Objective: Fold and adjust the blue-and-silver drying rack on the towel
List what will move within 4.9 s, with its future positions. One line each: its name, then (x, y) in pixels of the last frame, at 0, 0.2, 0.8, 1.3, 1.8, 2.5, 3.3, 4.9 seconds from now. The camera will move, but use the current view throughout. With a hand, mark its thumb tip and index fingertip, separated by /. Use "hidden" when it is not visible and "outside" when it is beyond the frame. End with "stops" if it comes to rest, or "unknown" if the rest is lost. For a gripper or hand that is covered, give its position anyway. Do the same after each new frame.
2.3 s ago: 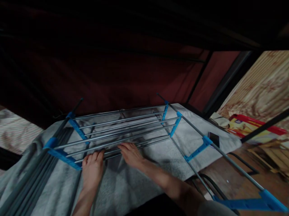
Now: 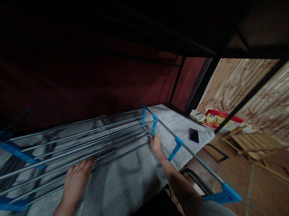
blue-and-silver drying rack: (107, 145) (107, 145) (107, 145) (108, 145) (103, 148) (106, 148) stops
left hand: (91, 165)/(95, 160) (91, 165)/(94, 160) (91, 165)/(94, 160) (91, 166)/(95, 160) (95, 164)/(96, 160) (84, 173)/(93, 165) (85, 172)/(94, 163) (76, 180)/(89, 167)

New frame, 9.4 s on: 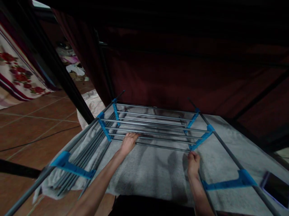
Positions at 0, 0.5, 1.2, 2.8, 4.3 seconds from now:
left hand: (134, 139)/(141, 135) (134, 139)/(139, 136) (131, 145)/(133, 140) (135, 142)/(136, 141) (135, 143)/(137, 141)

